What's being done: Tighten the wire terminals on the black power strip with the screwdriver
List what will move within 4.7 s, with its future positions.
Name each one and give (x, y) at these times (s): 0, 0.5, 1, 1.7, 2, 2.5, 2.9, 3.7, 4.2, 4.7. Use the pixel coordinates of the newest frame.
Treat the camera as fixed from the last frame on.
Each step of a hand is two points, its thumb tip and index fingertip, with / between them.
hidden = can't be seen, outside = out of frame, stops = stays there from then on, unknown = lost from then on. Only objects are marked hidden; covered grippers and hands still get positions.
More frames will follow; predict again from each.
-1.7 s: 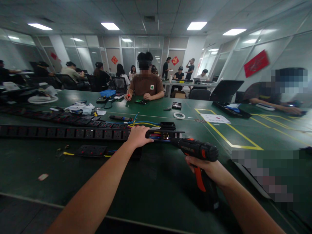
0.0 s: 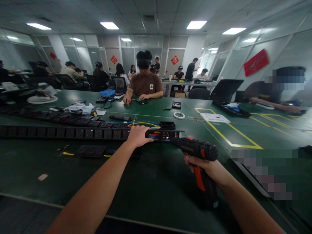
black and orange cordless screwdriver: (199, 159) (199, 159) (200, 159) (202, 159) (203, 159) (204, 159) (207, 155) (210, 152) (206, 152) (206, 153)
left hand: (154, 139)/(150, 130) (154, 139)/(150, 130) (154, 140)/(150, 130) (153, 139)/(149, 130) (153, 139)/(149, 130) (155, 135)/(152, 132) (165, 150)/(162, 143) (159, 150)/(161, 152) (154, 171)/(160, 174) (123, 170)/(128, 172)
right hand: (186, 157)/(188, 164) (185, 157)/(190, 164) (186, 157)/(186, 162) (188, 156)/(184, 155) (190, 156)/(185, 150) (191, 156)/(186, 151) (196, 148)/(193, 146) (199, 146)/(197, 142) (197, 146)/(195, 142) (196, 147)/(195, 144)

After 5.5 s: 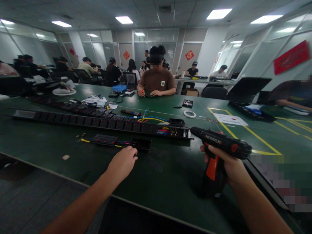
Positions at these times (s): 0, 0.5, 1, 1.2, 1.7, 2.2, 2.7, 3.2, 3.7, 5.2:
long black power strip: (102, 123) (102, 123) (102, 123) (102, 123) (102, 123) (109, 123) (100, 122) (95, 122) (95, 122) (98, 121)
small brass terminal piece: hidden (130, 158) (97, 144) (82, 136) hidden hidden hidden hidden hidden hidden
left hand: (135, 157)/(136, 158) (128, 159)/(130, 157) (97, 148)/(96, 149) (81, 140)/(80, 141) (138, 130)/(138, 124) (178, 139)/(185, 130) (164, 139)/(172, 131) (147, 139)/(157, 133) (178, 129)/(173, 126) (173, 139)/(169, 132)

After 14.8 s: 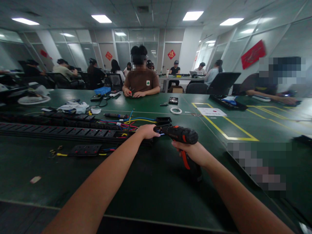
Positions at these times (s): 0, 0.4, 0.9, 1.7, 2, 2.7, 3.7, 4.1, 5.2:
left hand: (160, 136)/(157, 131) (160, 135)/(157, 131) (160, 135)/(157, 131) (160, 136)/(158, 131) (160, 136)/(158, 131) (160, 136)/(158, 130) (160, 136)/(158, 131) (158, 134)/(159, 127) (150, 137)/(150, 135)

